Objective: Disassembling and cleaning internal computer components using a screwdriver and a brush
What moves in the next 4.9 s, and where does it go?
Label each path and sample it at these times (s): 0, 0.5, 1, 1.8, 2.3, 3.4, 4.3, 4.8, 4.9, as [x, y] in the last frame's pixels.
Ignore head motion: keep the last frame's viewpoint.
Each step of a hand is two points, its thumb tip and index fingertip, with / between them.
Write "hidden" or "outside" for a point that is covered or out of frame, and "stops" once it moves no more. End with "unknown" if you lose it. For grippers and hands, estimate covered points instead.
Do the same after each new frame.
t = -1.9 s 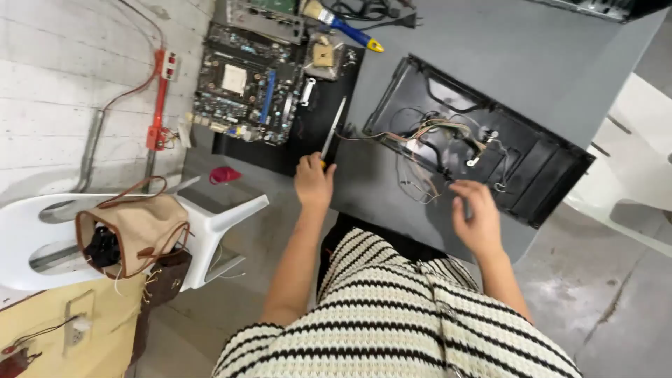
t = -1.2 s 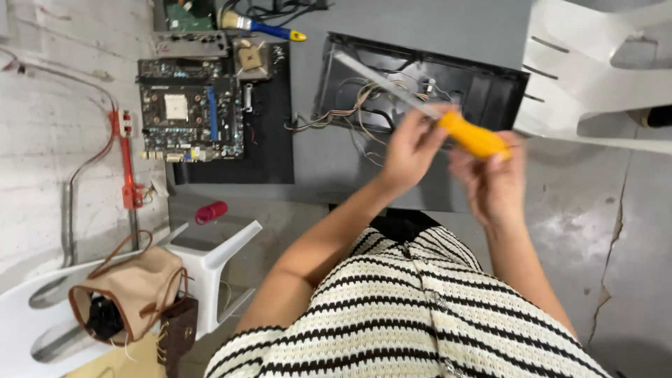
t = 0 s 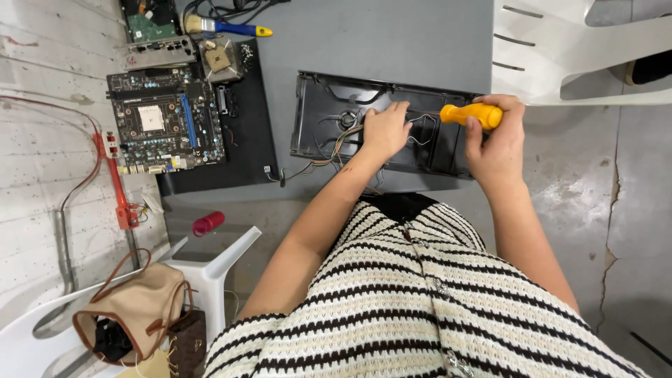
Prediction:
yellow-handled screwdriver: [449, 113] [445, 116] [435, 105] [429, 113] [426, 108] [415, 98] [421, 94] stops
left hand: [409, 124]/[406, 104] [406, 127]/[403, 102] [420, 128]/[427, 81] [427, 121]/[445, 80] [452, 114]/[442, 95] [437, 110]/[441, 74] [435, 107]/[435, 82] [436, 105]/[434, 84] [443, 111]/[439, 97]
right hand: [473, 112]/[490, 102] [463, 116]/[480, 104] [451, 109]/[451, 86] [438, 114]/[417, 128] [450, 111]/[434, 105] [448, 106]/[416, 109] [420, 96]/[460, 86] [476, 107]/[421, 83] [422, 120]/[422, 60]

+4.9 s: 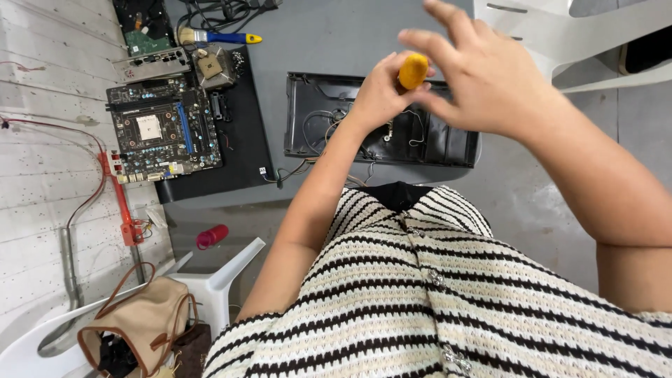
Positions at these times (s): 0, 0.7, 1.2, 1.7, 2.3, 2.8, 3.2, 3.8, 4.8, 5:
yellow-handled screwdriver: [410, 77] [464, 69] [482, 98] [478, 96] [429, 122] [417, 131] [408, 133] [407, 134] [405, 136] [394, 147]
left hand: [434, 91]/[429, 77] [389, 112]/[398, 108] [287, 72]/[293, 63] [244, 83]/[247, 73] [387, 146]/[399, 134] [387, 148]/[393, 135] [388, 149]/[395, 135] [421, 150]/[419, 116] [432, 151]/[428, 109] [396, 154]/[410, 139]
right hand: [411, 94]/[407, 34] [490, 56]/[511, 34] [527, 87]/[541, 72] [522, 100]/[545, 78] [456, 129]/[462, 103] [432, 140]/[440, 112] [425, 146]/[419, 121] [392, 158]/[424, 127] [422, 153]/[419, 145] [425, 148]/[398, 159]

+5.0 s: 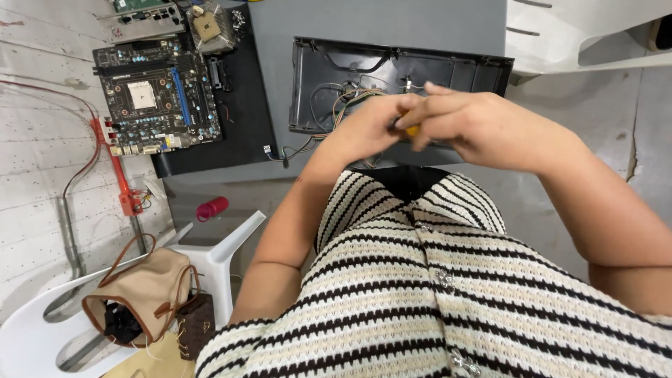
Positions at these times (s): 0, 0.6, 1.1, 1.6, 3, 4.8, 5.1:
yellow-handled screwdriver: [412, 129] [414, 108] [417, 120] [421, 115] [415, 114] hidden [541, 132]
left hand: [412, 136]/[429, 119] [417, 120]/[427, 74] [445, 131]/[442, 93] [434, 132]/[420, 102] [430, 124]/[434, 96] [242, 41]/[244, 32] [262, 53]/[264, 43]
right hand: [448, 133]/[418, 145] [440, 105]/[432, 103] [447, 127]/[432, 119] [414, 128]/[436, 113] [467, 126]/[398, 113] unknown

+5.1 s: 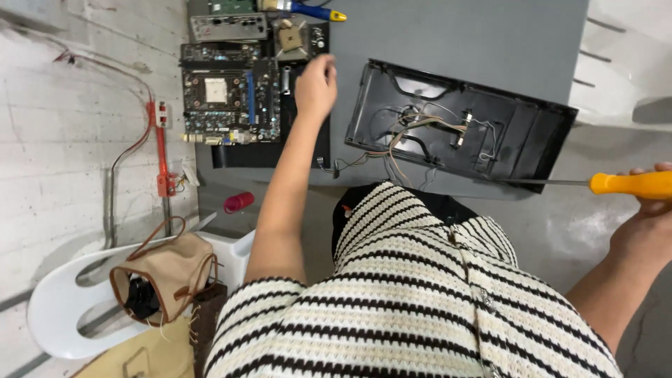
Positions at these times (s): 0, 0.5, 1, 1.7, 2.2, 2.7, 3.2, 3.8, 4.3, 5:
yellow-handled screwdriver: [598, 184] [556, 169] [542, 174] [552, 175] [560, 137] [578, 119] [539, 141] [329, 132] [309, 132] [309, 129]
black computer case front panel: [460, 124] [465, 126] [454, 125] [457, 128] [461, 82] [469, 67] [467, 54] stops
small green circuit board with cable bundle: [416, 124] [418, 124] [429, 124] [367, 49] [340, 41] outside [446, 31] stops
left hand: [332, 70]/[335, 61] [456, 124]/[456, 131] [464, 117]/[462, 127] [311, 9]/[329, 12] outside outside [439, 103]/[441, 87] [321, 160]/[323, 165] [319, 153]/[307, 146] [339, 5]/[340, 12]
right hand: outside/[667, 169] [538, 170]/[562, 155] [531, 178]/[548, 169] [541, 179]/[548, 176] [547, 136]/[558, 135] [562, 107]/[582, 109] [535, 122]/[550, 99] [438, 123]/[442, 106] [425, 167]/[461, 126] [419, 176]/[464, 125]

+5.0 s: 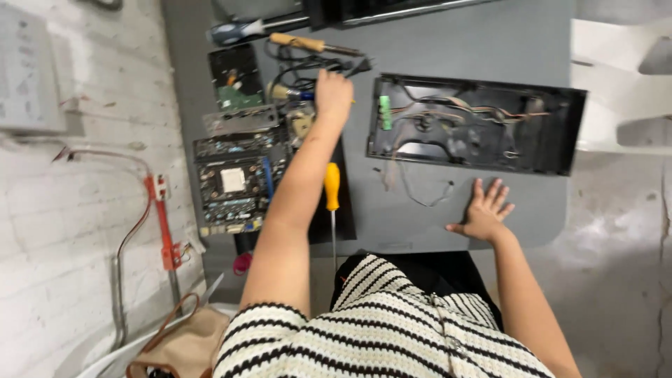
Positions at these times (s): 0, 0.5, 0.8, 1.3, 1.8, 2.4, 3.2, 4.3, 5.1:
blue and yellow paintbrush: [307, 96] [327, 87] [552, 205] [565, 227] [566, 239] [638, 210] [603, 200] outside outside
small green circuit board with cable bundle: [457, 105] [457, 105] [457, 105] [457, 105] [457, 105] [503, 134] [514, 162] [561, 157] [544, 153]
left hand: [345, 84]/[346, 89] [356, 73]/[356, 75] [546, 197]/[560, 189] [550, 119]/[557, 94] [516, 139]/[516, 104] [543, 172]/[554, 161] [533, 208]/[560, 190] [581, 194]/[582, 194] [553, 184]/[555, 175]
right hand: [445, 232]/[480, 179] [449, 221]/[476, 176] [516, 204]/[537, 165] [561, 227]/[557, 225] [561, 244]/[557, 241] [625, 211]/[616, 206] [569, 202]/[587, 194] outside outside

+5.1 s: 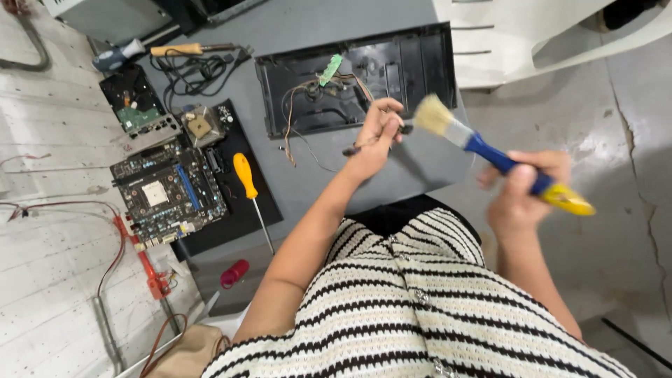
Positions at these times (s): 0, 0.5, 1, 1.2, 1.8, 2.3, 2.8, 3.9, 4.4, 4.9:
blue and yellow paintbrush: [498, 159] [450, 163] [434, 168] [488, 123] [458, 123] [435, 123] [397, 133] [461, 91] [453, 89] [461, 86]
black computer case front panel: [357, 81] [357, 81] [357, 81] [357, 81] [357, 81] [357, 81] [357, 81] [361, 78] [354, 79] [369, 124]
small green circuit board with cable bundle: [364, 92] [363, 91] [365, 86] [364, 87] [362, 111] [354, 116] [347, 133] [303, 125] [295, 113] [306, 149]
left hand: [395, 120]/[399, 111] [380, 112]/[382, 102] [376, 109]/[380, 101] [383, 114]/[388, 112] [421, 154]/[426, 138] [411, 158]/[418, 144] [384, 177]/[383, 171] [348, 162]/[346, 154] [340, 146]/[344, 136] [301, 128]/[311, 121]
right hand: [522, 165]/[521, 157] [477, 174]/[467, 165] [461, 174]/[453, 172] [483, 163]/[478, 139] [427, 142]/[444, 133] [420, 150]/[421, 139] [384, 170]/[388, 154] [448, 114]/[450, 98] [433, 102]/[442, 87] [452, 99]/[452, 95]

